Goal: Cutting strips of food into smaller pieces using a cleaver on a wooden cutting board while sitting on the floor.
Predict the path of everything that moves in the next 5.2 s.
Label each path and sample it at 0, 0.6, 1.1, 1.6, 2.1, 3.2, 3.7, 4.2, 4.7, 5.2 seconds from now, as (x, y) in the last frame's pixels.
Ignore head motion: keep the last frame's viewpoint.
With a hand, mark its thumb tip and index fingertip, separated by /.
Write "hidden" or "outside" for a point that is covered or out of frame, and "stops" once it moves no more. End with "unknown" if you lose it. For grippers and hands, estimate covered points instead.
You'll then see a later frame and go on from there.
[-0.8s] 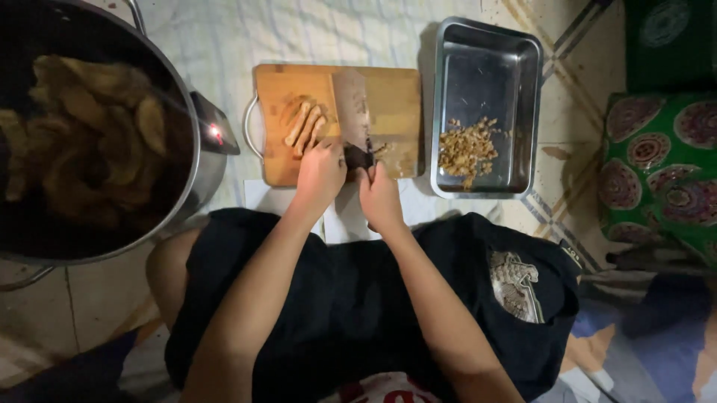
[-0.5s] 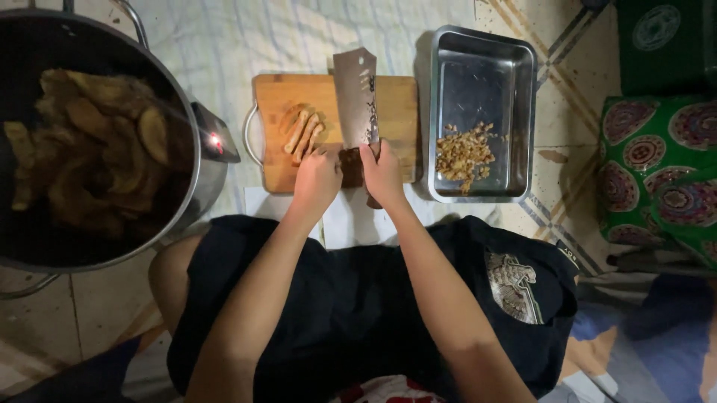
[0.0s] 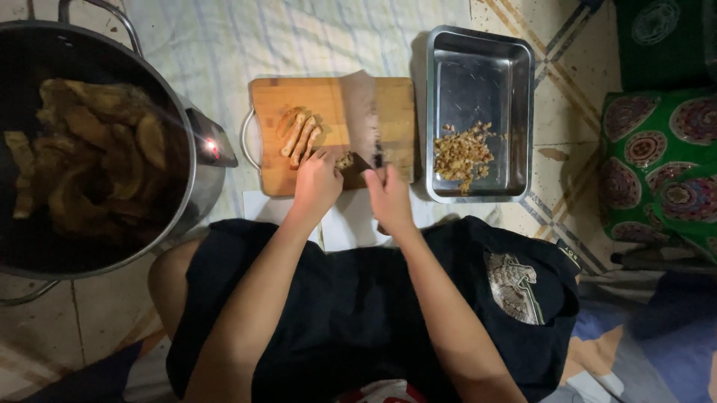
steel cleaver: (362, 125) (413, 152) (401, 150) (410, 150) (393, 154) (496, 144) (475, 147) (402, 176) (394, 169) (396, 165)
bunch of cooked meat strips: (300, 137) (300, 137) (300, 137) (300, 137) (300, 137) (300, 137) (310, 124) (303, 134) (314, 138) (323, 141)
small batch of chopped meat: (344, 161) (371, 161) (366, 158) (369, 159) (372, 155) hidden hidden hidden hidden hidden
left hand: (340, 171)/(340, 165) (370, 178)/(362, 152) (362, 171)/(359, 146) (369, 182)/(365, 146) (367, 171)/(366, 144) (384, 123)/(378, 113) (319, 158)/(313, 141) (319, 156)/(286, 120) (322, 157)/(306, 135) (345, 154)/(350, 146)
right hand: (369, 170)/(379, 185) (412, 192)/(418, 207) (409, 190)/(413, 202) (412, 191)/(413, 207) (401, 188)/(400, 198) (495, 183)/(499, 188) (479, 191)/(484, 201) (414, 217)/(422, 230) (405, 211)/(408, 222) (404, 205)/(412, 219)

